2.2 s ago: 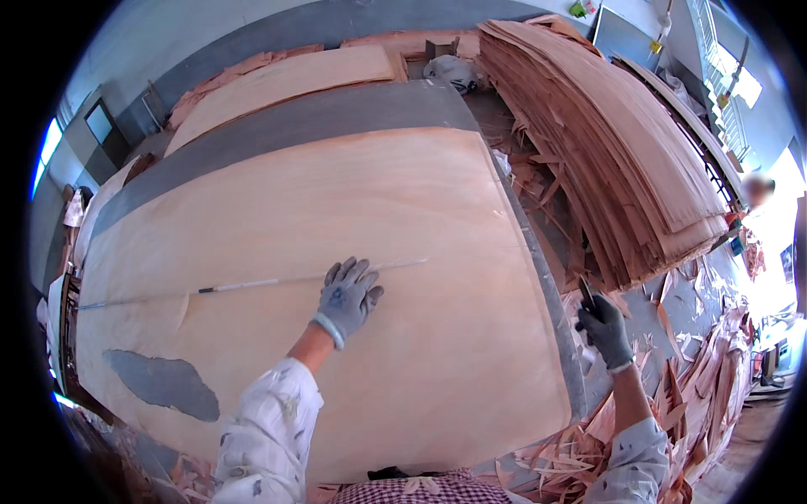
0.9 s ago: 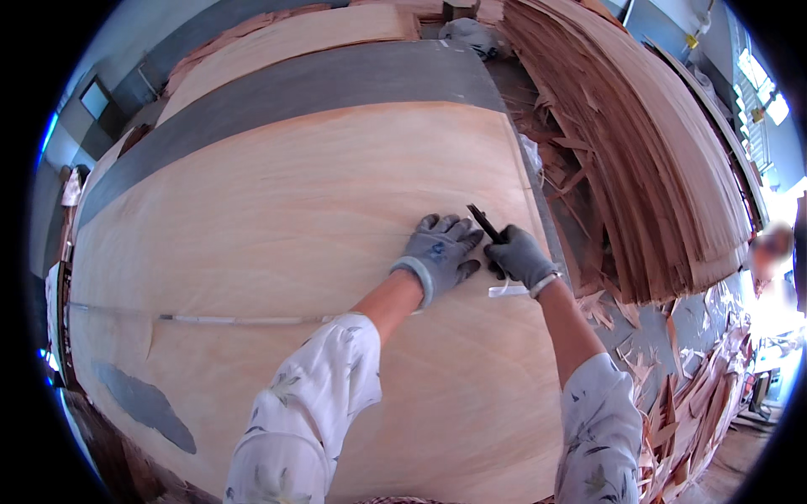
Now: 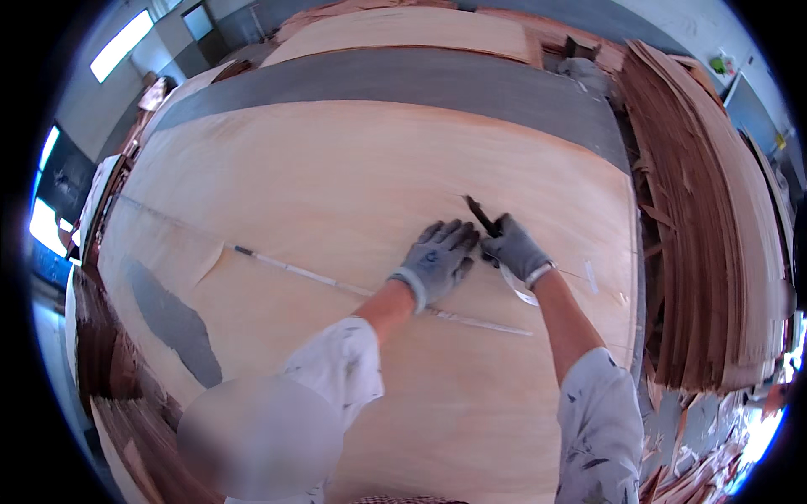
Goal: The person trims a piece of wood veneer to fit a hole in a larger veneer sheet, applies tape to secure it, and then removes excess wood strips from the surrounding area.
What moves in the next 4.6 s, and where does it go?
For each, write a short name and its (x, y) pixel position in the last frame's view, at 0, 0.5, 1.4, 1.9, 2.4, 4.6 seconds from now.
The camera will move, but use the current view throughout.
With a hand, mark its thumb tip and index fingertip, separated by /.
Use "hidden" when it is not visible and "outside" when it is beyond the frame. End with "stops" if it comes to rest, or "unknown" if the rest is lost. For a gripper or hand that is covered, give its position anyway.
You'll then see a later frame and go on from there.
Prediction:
black utility knife: (483, 218) (458, 274) outside outside outside (296, 468)
large pink veneer piece: hidden hidden (231, 474) (231, 474) (231, 474) (271, 478)
white tape strip: (517, 286) (491, 322) hidden hidden hidden hidden
left hand: (468, 257)/(475, 230) (467, 283)/(476, 261) outside outside outside outside
right hand: (484, 240)/(492, 234) (476, 292)/(476, 287) outside outside outside (299, 472)/(298, 470)

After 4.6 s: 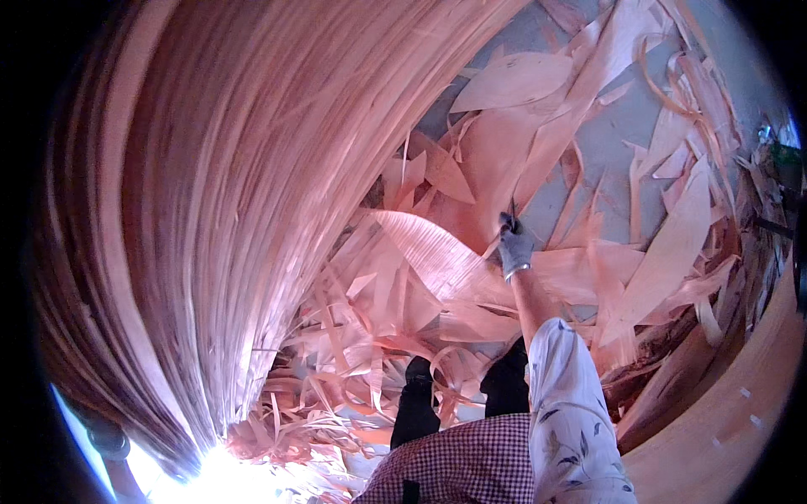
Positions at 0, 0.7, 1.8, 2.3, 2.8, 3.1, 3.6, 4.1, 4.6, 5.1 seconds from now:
black utility knife: (512, 217) hidden hidden hidden hidden hidden hidden hidden hidden outside
large pink veneer piece: (511, 157) (667, 471) hidden hidden hidden hidden hidden hidden hidden hidden

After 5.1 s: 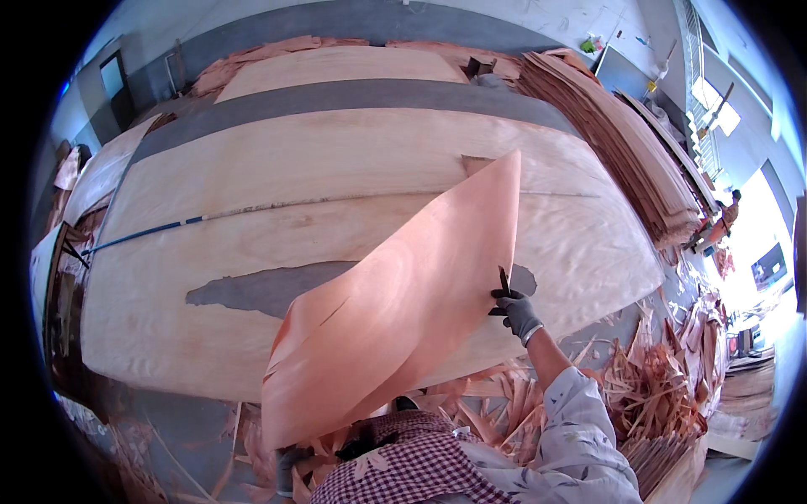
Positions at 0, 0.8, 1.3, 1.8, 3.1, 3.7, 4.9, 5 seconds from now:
black utility knife: (504, 283) (532, 202) (499, 257) (512, 273) (492, 312) (479, 289) (450, 262) (452, 266)
large pink veneer piece: (403, 302) (210, 232) (284, 235) (291, 268) (225, 283) (245, 304) (324, 283) (325, 284)
left hand: (308, 450)/(294, 433) (75, 298)/(73, 282) (149, 285)/(157, 289) (212, 406)/(190, 399) (97, 317)/(95, 293) (194, 372)/(192, 346) (181, 341)/(177, 318) (182, 341)/(179, 320)
right hand: (499, 301)/(493, 294) (508, 233)/(505, 211) (488, 276)/(490, 266) (500, 286)/(503, 282) (481, 330)/(485, 322) (468, 308)/(472, 299) (437, 278)/(448, 270) (438, 281)/(449, 273)

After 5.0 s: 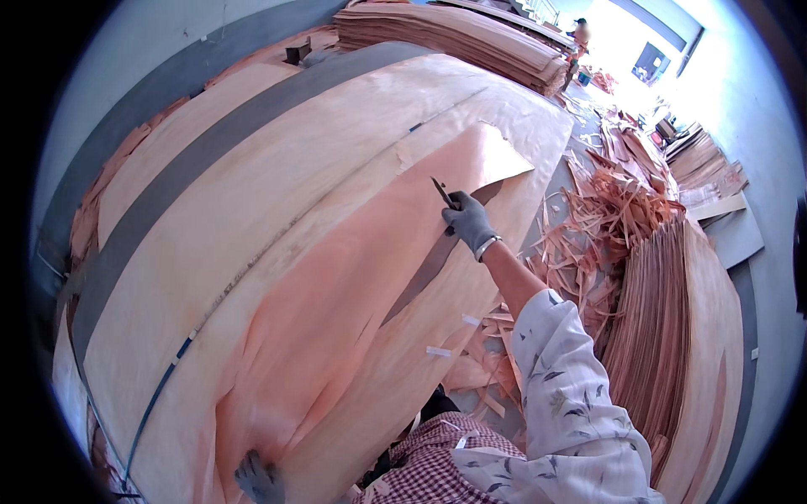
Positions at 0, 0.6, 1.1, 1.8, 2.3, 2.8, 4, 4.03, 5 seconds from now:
black utility knife: (445, 195) (456, 258) (456, 257) (282, 414) (238, 449) (293, 426) (392, 353) (391, 354) (480, 243)
large pink veneer piece: (347, 296) (358, 322) (334, 361) (307, 390) (365, 318) stops
left hand: (276, 468)/(254, 454) (256, 487)/(243, 479) (256, 468)/(230, 459) (254, 468)/(231, 466) unknown
right hand: (444, 213)/(444, 203) (451, 276)/(449, 272) (458, 274)/(457, 261) (297, 415)/(308, 410) (253, 449)/(258, 440) (306, 425)/(310, 413) (414, 340)/(411, 339) (414, 340)/(411, 339) (494, 226)/(492, 231)

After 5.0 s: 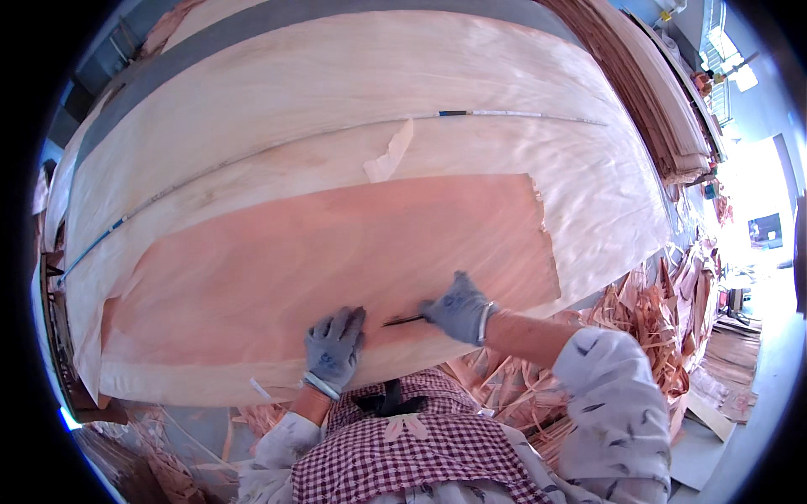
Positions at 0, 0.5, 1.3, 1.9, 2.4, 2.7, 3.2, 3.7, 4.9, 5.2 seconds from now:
black utility knife: (406, 320) (539, 238) (563, 316) (407, 449) (445, 455) (466, 421) (430, 412) (476, 382) (509, 311) (512, 332)
white tape strip: hidden (410, 469) (410, 469) (410, 469) (410, 469) (410, 469) (410, 469) (446, 431) (481, 330) (483, 334)
long narrow veneer strip: hidden hidden (483, 327) (269, 423) (255, 458) hidden hidden hidden hidden hidden
left hand: (358, 337)/(361, 313) (356, 343)/(358, 321) (364, 348)/(360, 320) (244, 431)/(242, 424) (201, 442)/(192, 427) (344, 470)/(358, 455) (366, 487)/(382, 483) (376, 451)/(383, 447) (449, 315)/(458, 287) (448, 313)/(458, 286)
right hand: (440, 315)/(436, 315) (564, 223)/(555, 222) (557, 338)/(557, 336) (417, 465)/(409, 453) (442, 468)/(435, 459) (457, 437)/(454, 437) (421, 429)/(427, 426) (457, 400)/(451, 397) (490, 332)/(485, 322) (499, 359)/(491, 351)

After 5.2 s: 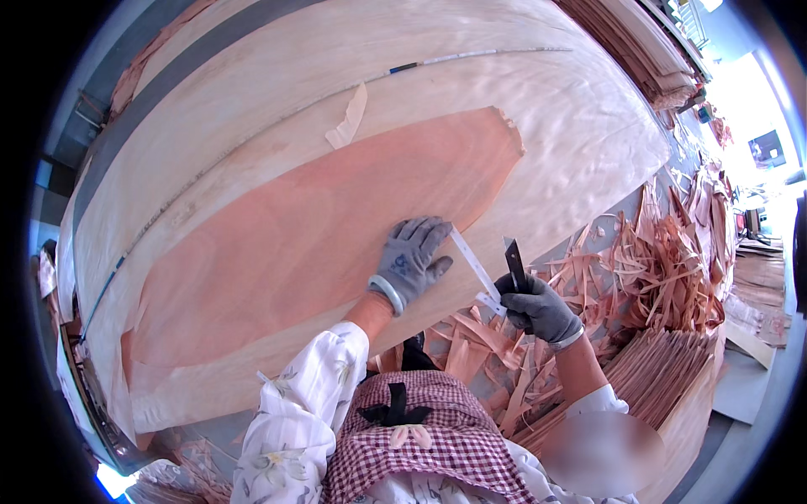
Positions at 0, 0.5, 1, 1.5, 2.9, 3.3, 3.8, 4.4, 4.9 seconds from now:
black utility knife: (516, 266) (497, 257) (535, 242) (462, 223) (480, 236) (454, 289) (331, 297) (333, 343) (191, 343)
white tape strip: (477, 267) (472, 237) (437, 250) (435, 259) (467, 263) (395, 295) (305, 332) (327, 392) (173, 380)
left hand: (444, 261)/(447, 228) (439, 250)/(437, 219) (429, 241)/(420, 207) (424, 239)/(418, 207) (439, 270)/(451, 242) (448, 270)/(457, 244) (302, 351)/(281, 320) (336, 339)/(329, 310) (193, 383)/(176, 366)
right hand: (508, 299)/(498, 292) (491, 266)/(499, 254) (523, 264)/(520, 265) (455, 247)/(449, 245) (473, 264)/(477, 258) (452, 308)/(454, 305) (336, 320)/(331, 306) (339, 356)/(346, 350) (199, 361)/(199, 351)

